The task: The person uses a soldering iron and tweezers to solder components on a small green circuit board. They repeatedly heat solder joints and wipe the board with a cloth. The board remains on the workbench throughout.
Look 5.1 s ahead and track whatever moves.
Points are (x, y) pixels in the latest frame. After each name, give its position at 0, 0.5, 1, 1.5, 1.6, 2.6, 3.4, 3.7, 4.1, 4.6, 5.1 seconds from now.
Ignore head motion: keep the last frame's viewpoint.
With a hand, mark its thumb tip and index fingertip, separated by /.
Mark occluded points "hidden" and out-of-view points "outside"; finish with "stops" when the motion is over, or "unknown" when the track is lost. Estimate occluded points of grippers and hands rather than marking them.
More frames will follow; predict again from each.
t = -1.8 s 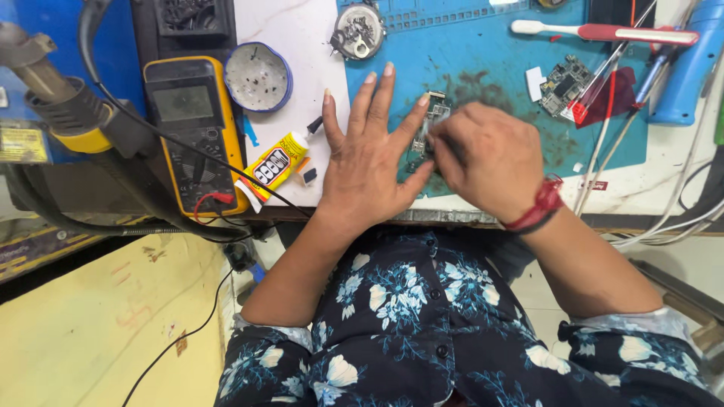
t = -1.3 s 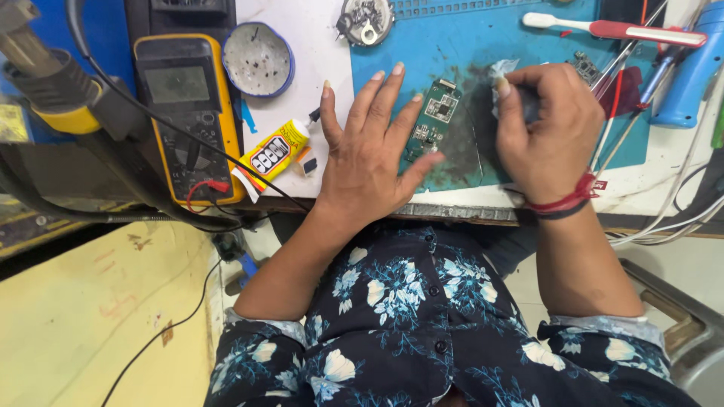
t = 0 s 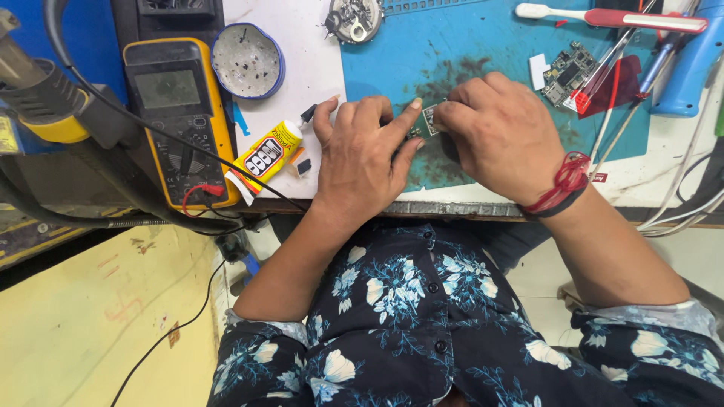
small green circuit board: (430, 121) (429, 120) (430, 121) (429, 121) (429, 122) (420, 113) (422, 115) (422, 115) (425, 111) stops
light blue cloth: hidden hidden (444, 120) (467, 120) (496, 75) (564, 31) stops
dark grey soldering iron: (54, 16) (54, 16) (54, 16) (54, 16) (54, 16) outside (562, 115) (564, 150) (506, 170) (502, 176) (500, 176)
left hand: (417, 143)/(417, 105) (417, 143)/(416, 106) (415, 141)/(415, 104) (416, 143)/(418, 105) (416, 143)/(420, 105) outside (494, 307)/(529, 239) (432, 207)/(431, 178) (423, 161)/(409, 75) stops
right hand: (449, 131)/(439, 119) (443, 121)/(446, 115) (439, 132)/(442, 127) (470, 144)/(468, 130) (516, 104)/(511, 84) (429, 126)/(450, 106) (549, 98)/(562, 83) (539, 113)/(553, 105) (471, 144)/(480, 132) (459, 150)/(469, 148) (459, 153)/(467, 152)

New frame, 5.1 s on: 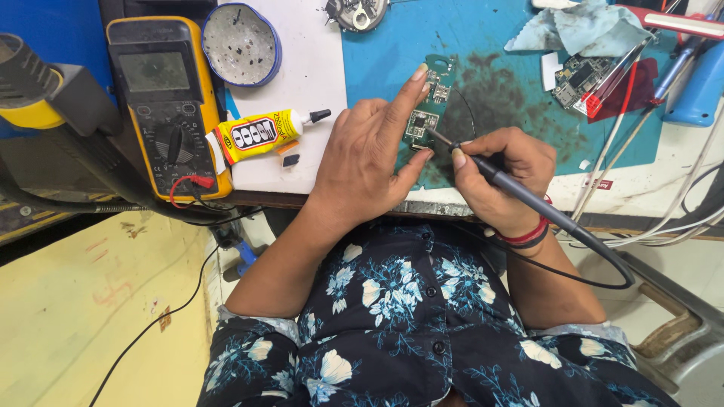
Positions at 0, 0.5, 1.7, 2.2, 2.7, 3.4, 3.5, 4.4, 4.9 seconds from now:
small green circuit board: (429, 103) (429, 103) (429, 104) (440, 107) stops
left hand: (427, 160)/(416, 69) (428, 159)/(415, 69) (425, 156)/(415, 70) (420, 149)/(415, 75) (421, 146)/(416, 76) (421, 147)/(416, 75) (421, 147)/(416, 75) (422, 144)/(419, 76) (398, 152)/(394, 109)
right hand: (461, 151)/(470, 150) (461, 149)/(471, 149) (472, 141)/(485, 136) (464, 145)/(472, 139) (459, 145)/(467, 143) (461, 145)/(468, 144) (461, 145)/(468, 144) (461, 144)/(470, 141) (475, 137)/(484, 123)

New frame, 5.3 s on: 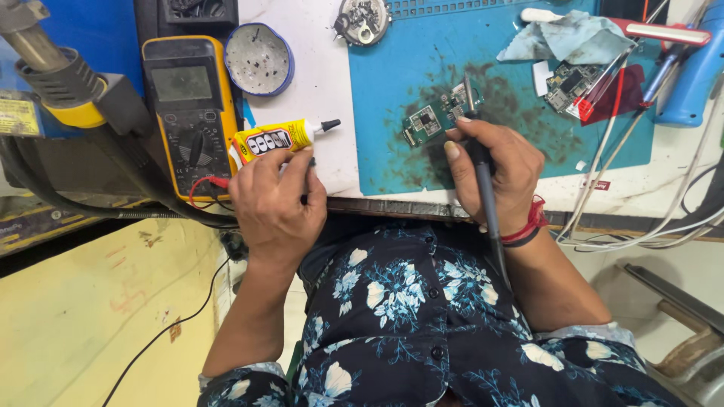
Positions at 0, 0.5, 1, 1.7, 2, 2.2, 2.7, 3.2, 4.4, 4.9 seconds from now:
dark grey soldering iron: (483, 175) (475, 178) (494, 175) (630, 94) (695, 144) (590, 184) (477, 180) (481, 176) (491, 164) (529, 177)
yellow glue tube: (271, 140) (311, 117) (313, 75) stops
metal tweezers: (608, 70) (608, 70) (608, 70) (637, 46) (619, 104) (605, 151) (319, 172) (275, 179) (198, 121) (357, 130)
small dark rectangular chip: (310, 162) (327, 130) (347, 91) stops
left hand: (308, 172)/(306, 149) (329, 145)/(339, 124) (344, 125)/(346, 103) (417, 197)/(421, 192) (419, 204)/(424, 198) (432, 200)/(426, 164) (360, 162)/(354, 135) (305, 139)/(287, 124) (224, 96)/(216, 90) (392, 126)/(388, 119)
right hand: (451, 143)/(462, 122) (443, 147)/(455, 123) (470, 147)/(479, 126) (637, 84)/(662, 58) outside/(707, 56) (576, 133)/(595, 132) (429, 175)/(458, 158) (445, 165)/(462, 135) (466, 169)/(506, 125) (497, 150)/(504, 135)

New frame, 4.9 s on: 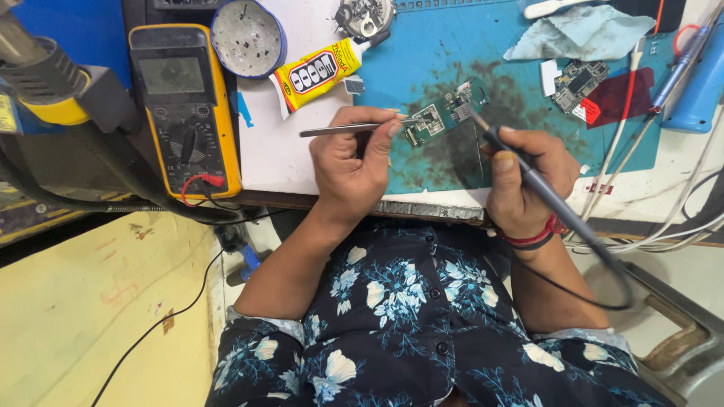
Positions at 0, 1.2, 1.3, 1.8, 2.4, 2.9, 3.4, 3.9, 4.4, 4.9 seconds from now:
dark grey soldering iron: (532, 179) (510, 183) (510, 182) (505, 185) (508, 183) (506, 183) (504, 184) (507, 187) stops
metal tweezers: (358, 128) (380, 132) (377, 130) stops
left hand: (393, 122)/(389, 115) (410, 127)/(406, 120) (408, 126)/(405, 120) (407, 125)/(404, 121) (408, 125)/(403, 120) (407, 124)/(402, 119) stops
right hand: (500, 151)/(508, 134) (472, 149)/(476, 149) (471, 150)/(475, 149) (469, 152)/(475, 151) (469, 150)/(475, 147) (466, 151)/(473, 146) (465, 153)/(470, 148) (466, 153)/(472, 152) stops

